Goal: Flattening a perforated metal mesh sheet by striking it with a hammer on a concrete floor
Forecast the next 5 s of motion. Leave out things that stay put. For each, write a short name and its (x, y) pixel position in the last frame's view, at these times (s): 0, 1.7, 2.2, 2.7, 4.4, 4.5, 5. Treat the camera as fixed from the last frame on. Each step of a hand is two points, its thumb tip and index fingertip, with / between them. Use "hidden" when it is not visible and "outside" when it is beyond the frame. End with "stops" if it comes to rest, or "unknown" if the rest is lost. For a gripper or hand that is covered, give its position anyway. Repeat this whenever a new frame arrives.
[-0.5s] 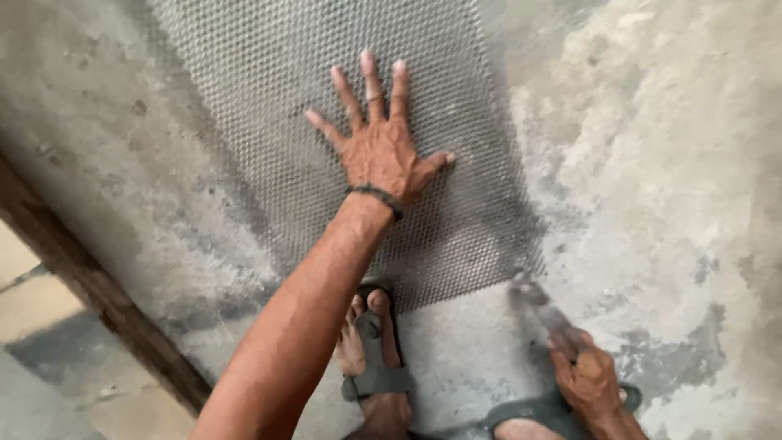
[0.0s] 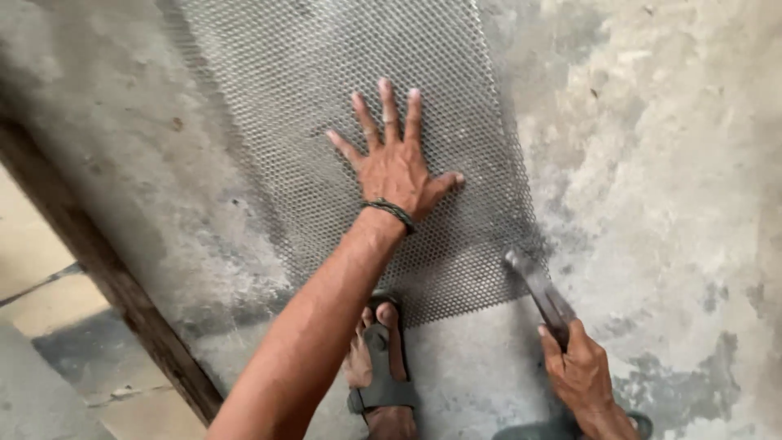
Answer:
perforated metal mesh sheet: (360, 122) outside outside hidden (354, 41) stops
claw hammer with dark handle: (544, 298) outside outside outside (654, 199) (662, 193) (658, 178)
left hand: (459, 178)/(411, 90) outside unknown

